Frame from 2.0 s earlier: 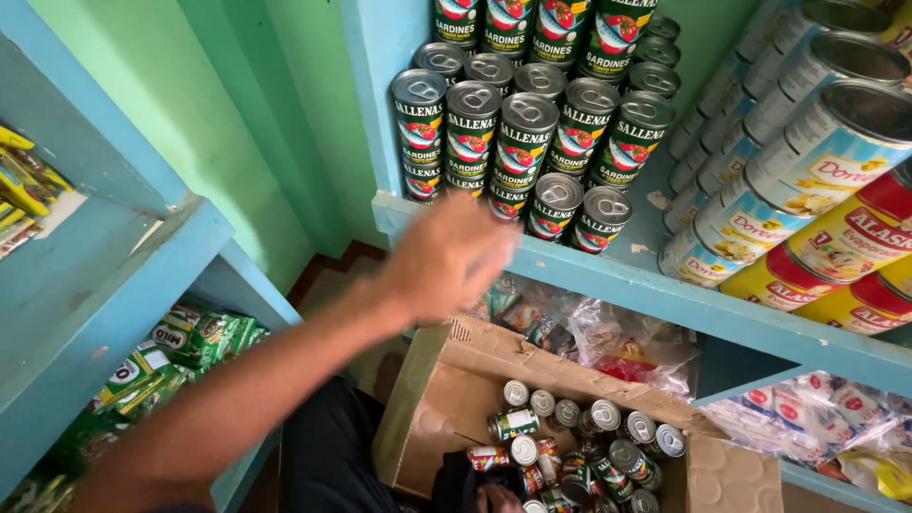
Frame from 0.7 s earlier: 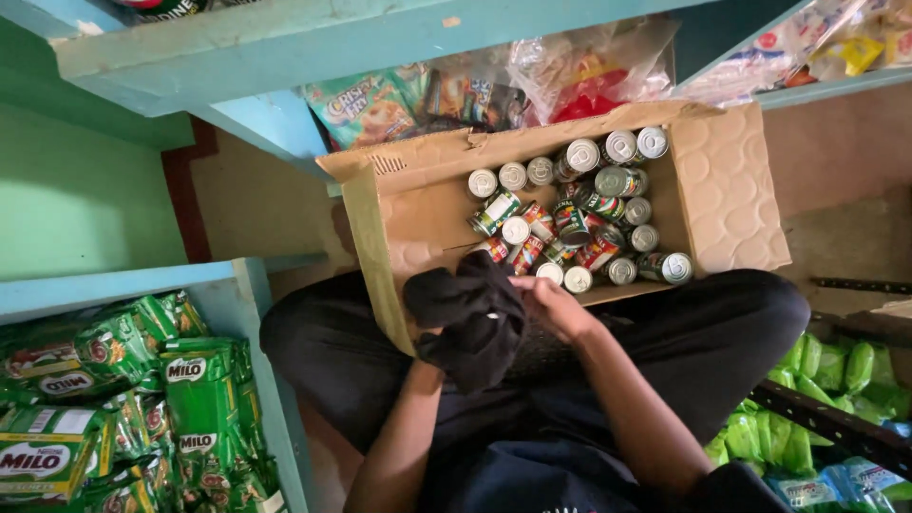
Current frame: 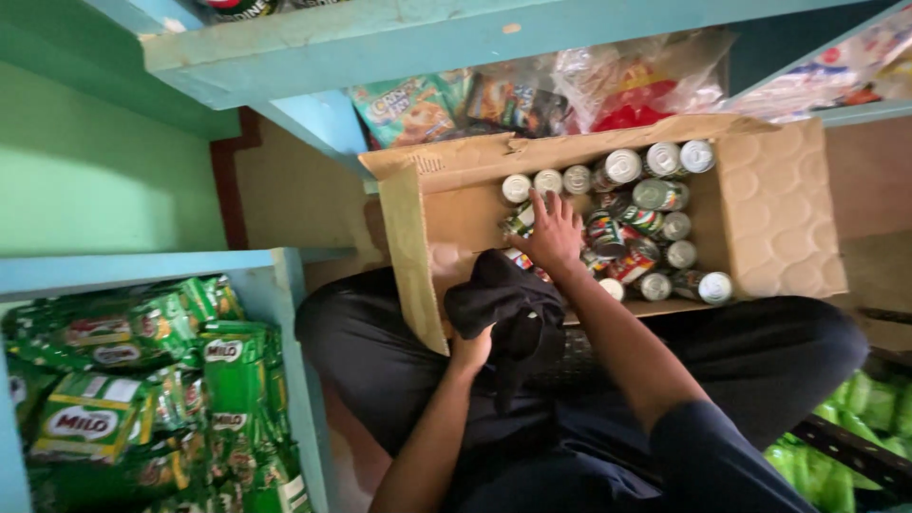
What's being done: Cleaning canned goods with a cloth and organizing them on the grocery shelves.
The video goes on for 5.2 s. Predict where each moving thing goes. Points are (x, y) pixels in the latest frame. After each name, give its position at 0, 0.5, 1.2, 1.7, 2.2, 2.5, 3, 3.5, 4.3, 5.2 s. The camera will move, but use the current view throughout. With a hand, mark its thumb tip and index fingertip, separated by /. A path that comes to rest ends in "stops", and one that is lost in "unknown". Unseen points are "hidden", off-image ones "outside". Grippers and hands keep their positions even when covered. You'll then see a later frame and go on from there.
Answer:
black cloth: (506, 311) (491, 312) (535, 327) (546, 319) (540, 311) (537, 327) (533, 328) (513, 308) (554, 322) (544, 349)
green sardine can: (522, 219) (593, 241) (560, 318) (576, 313) (556, 319) (548, 318) (544, 308) (540, 298) (552, 318) hidden
left hand: (497, 312)/(497, 296) (487, 307)/(489, 295) (553, 311)/(533, 285) (580, 347)/(566, 299) (560, 323)/(556, 289) (564, 339)/(547, 293) (558, 350)/(541, 318) (517, 295)/(528, 285) (554, 324)/(536, 288) (551, 366)/(540, 327)
right hand: (509, 239)/(534, 191) (578, 269)/(613, 218) (552, 358)/(591, 279) (557, 359)/(604, 280) (544, 358)/(574, 272) (541, 351)/(576, 269) (536, 332)/(546, 288) (532, 349)/(546, 282) (538, 346)/(554, 290) (540, 363)/(554, 305)

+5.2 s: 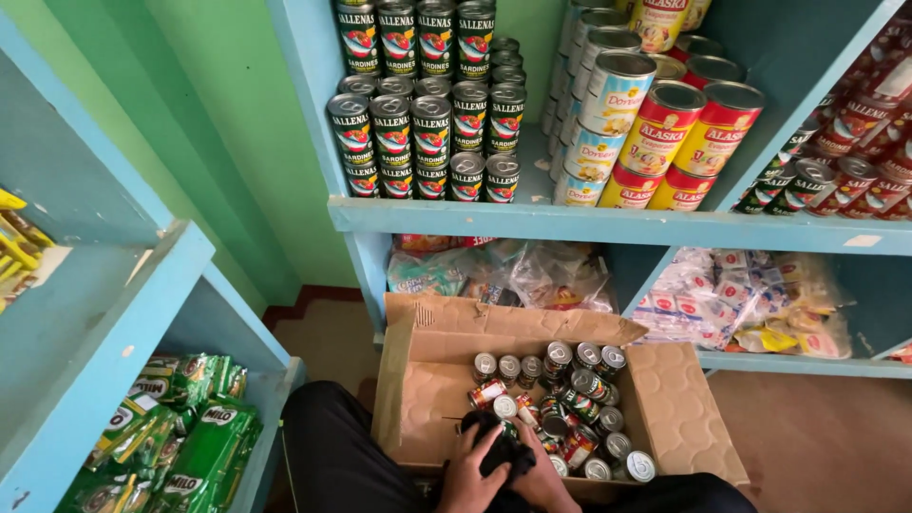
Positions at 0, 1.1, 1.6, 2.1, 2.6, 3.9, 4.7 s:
black cloth: (499, 445) (488, 444) (490, 444) (486, 446) (480, 431) (487, 442) (491, 435)
green sardine can: hidden hidden hidden (502, 436) hidden (497, 455) (521, 454)
left hand: (505, 464)/(496, 422) (491, 452)/(481, 414) (500, 463)/(489, 416) (493, 424)/(502, 411) (506, 462)/(501, 418) (500, 434)/(501, 412) (505, 490)/(522, 450)
right hand: (497, 468)/(509, 412) (490, 462)/(502, 416) (487, 480)/(502, 416) (490, 469)/(515, 410) (488, 467)/(509, 410) (487, 479)/(508, 416) (528, 433)/(505, 444)

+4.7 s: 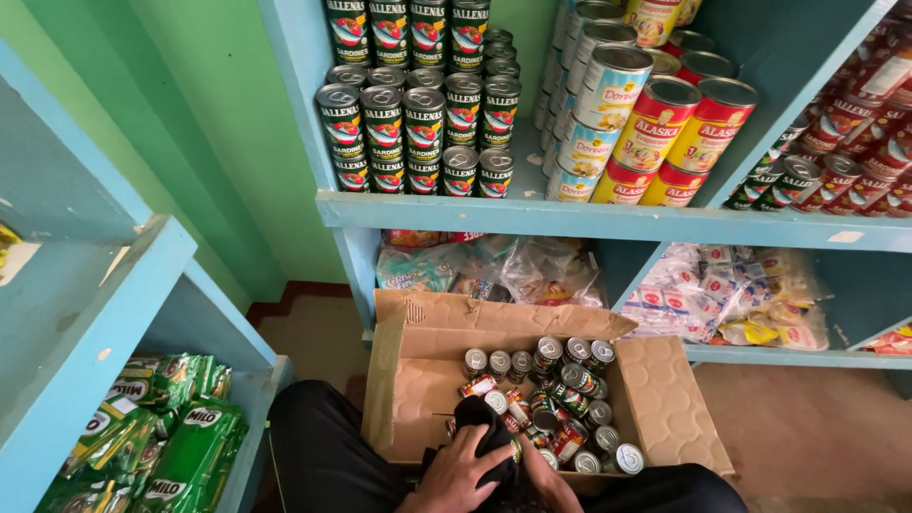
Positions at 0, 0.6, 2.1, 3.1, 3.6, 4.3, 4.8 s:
black cloth: (482, 430) (488, 429) (476, 438) (465, 433) stops
green sardine can: (510, 449) (512, 448) (498, 448) (488, 434) (490, 441) (492, 439) (486, 435)
left hand: (496, 485)/(513, 446) (498, 438)/(489, 405) (476, 434)/(467, 404) (460, 419)/(451, 400) (465, 424)/(455, 401) (466, 423)/(455, 401) (458, 418)/(449, 399)
right hand: (518, 429)/(495, 439) (523, 427)/(503, 425) (506, 429)/(499, 449) (490, 454)/(489, 412) (501, 424)/(495, 445) (502, 422)/(496, 434) (488, 453)/(488, 417)

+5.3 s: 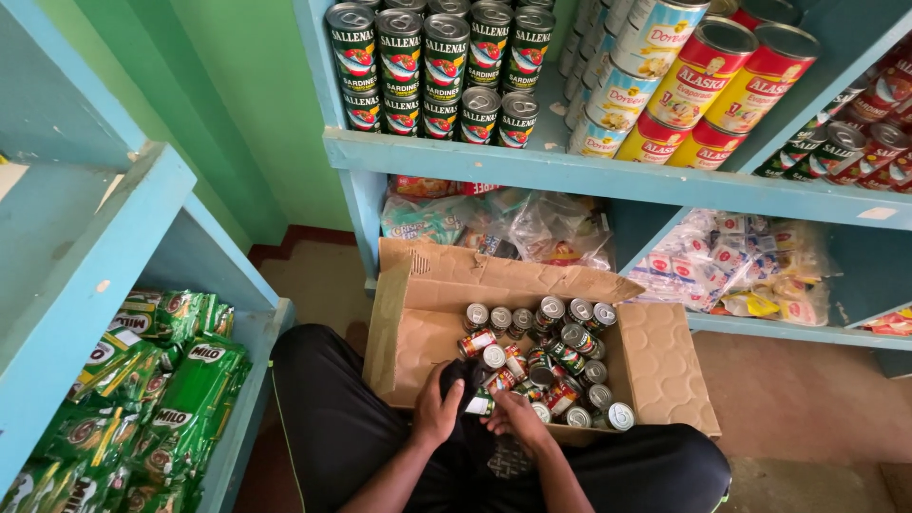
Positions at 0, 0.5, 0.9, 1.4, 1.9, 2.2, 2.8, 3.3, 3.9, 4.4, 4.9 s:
black cloth: (460, 388) (460, 388) (466, 391) (467, 392) (464, 398) (483, 393) (505, 383) (493, 380) (487, 381) (486, 376) (475, 375)
green sardine can: (482, 403) (481, 397) (486, 402) (492, 387) (525, 377) (552, 374) (544, 377) (527, 382) (524, 385) stops
left hand: (458, 380)/(450, 360) (454, 378)/(447, 358) (463, 384)/(454, 361) (465, 383)/(456, 361) (458, 373)/(447, 353) (477, 360)/(469, 340) (547, 396)/(539, 383) (529, 393)/(534, 381) (512, 395)/(521, 388) (530, 405)/(534, 392) (522, 374)/(515, 372)
right hand: (493, 386)/(485, 403) (485, 412)/(484, 380) (497, 385)/(491, 402) (494, 396)/(498, 364) (542, 371)/(523, 357) (540, 376)/(553, 360) (541, 379)/(552, 360) (515, 388)/(527, 365) (518, 389)/(526, 367) (516, 391)/(526, 365) (510, 390)/(519, 365)

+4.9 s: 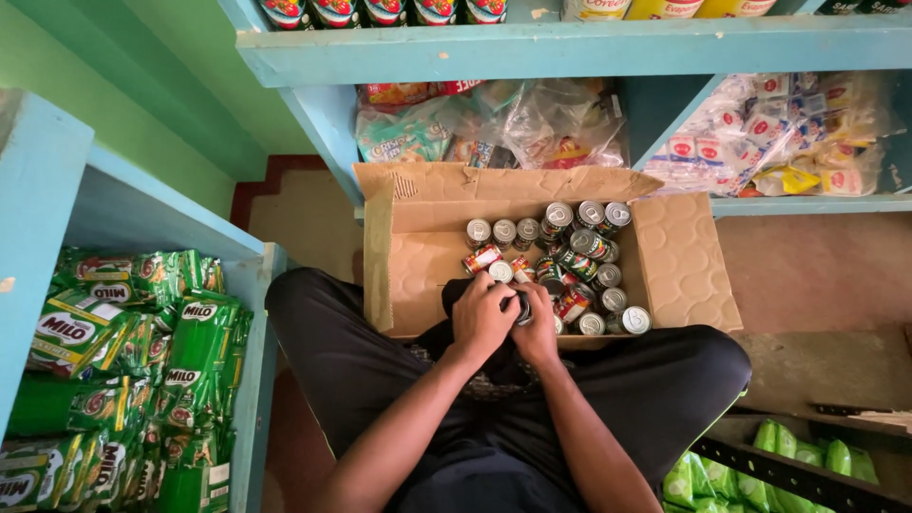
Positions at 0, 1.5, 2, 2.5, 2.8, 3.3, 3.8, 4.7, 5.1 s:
black cloth: (467, 305) (455, 324) (479, 324) (489, 304) (507, 302) (474, 303) (506, 302) (509, 315) (478, 318)
left hand: (517, 298)/(509, 297) (506, 328)/(502, 328) (480, 278)/(480, 276) (529, 302)/(528, 292) (523, 299)/(519, 279) (458, 270)/(459, 263) (519, 307)/(514, 291) (513, 322)/(506, 310) (478, 284)/(471, 274)
right hand: (509, 313)/(516, 287) (514, 319)/(507, 293) (520, 310)/(531, 277) (549, 292)/(527, 284) (534, 292)/(514, 288) (539, 287)/(515, 273) (529, 293)/(510, 287) stops

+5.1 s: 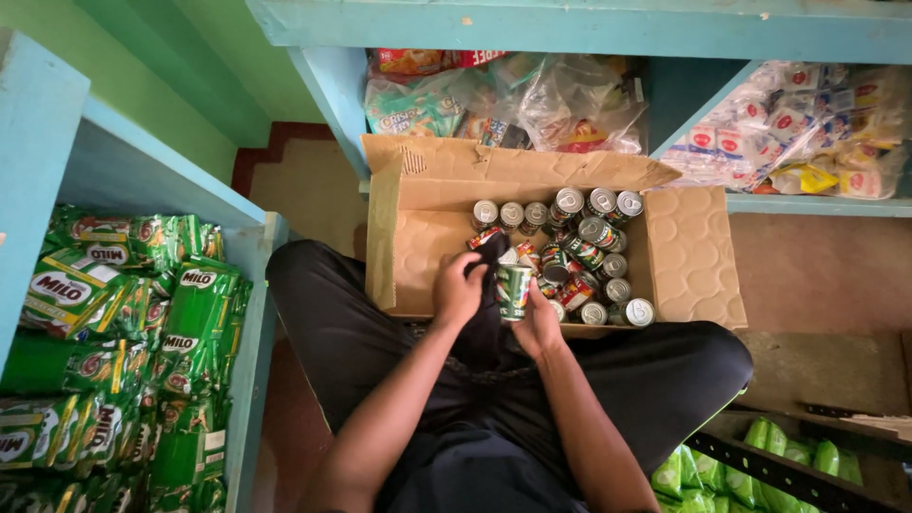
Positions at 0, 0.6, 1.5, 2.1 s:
black cloth: (484, 302) (512, 295) (512, 297) (478, 309)
green sardine can: (513, 291) (523, 309) (520, 297) (517, 288)
left hand: (487, 268)/(480, 257) (518, 294)/(510, 284) (514, 295)/(508, 284) (468, 279)/(462, 273)

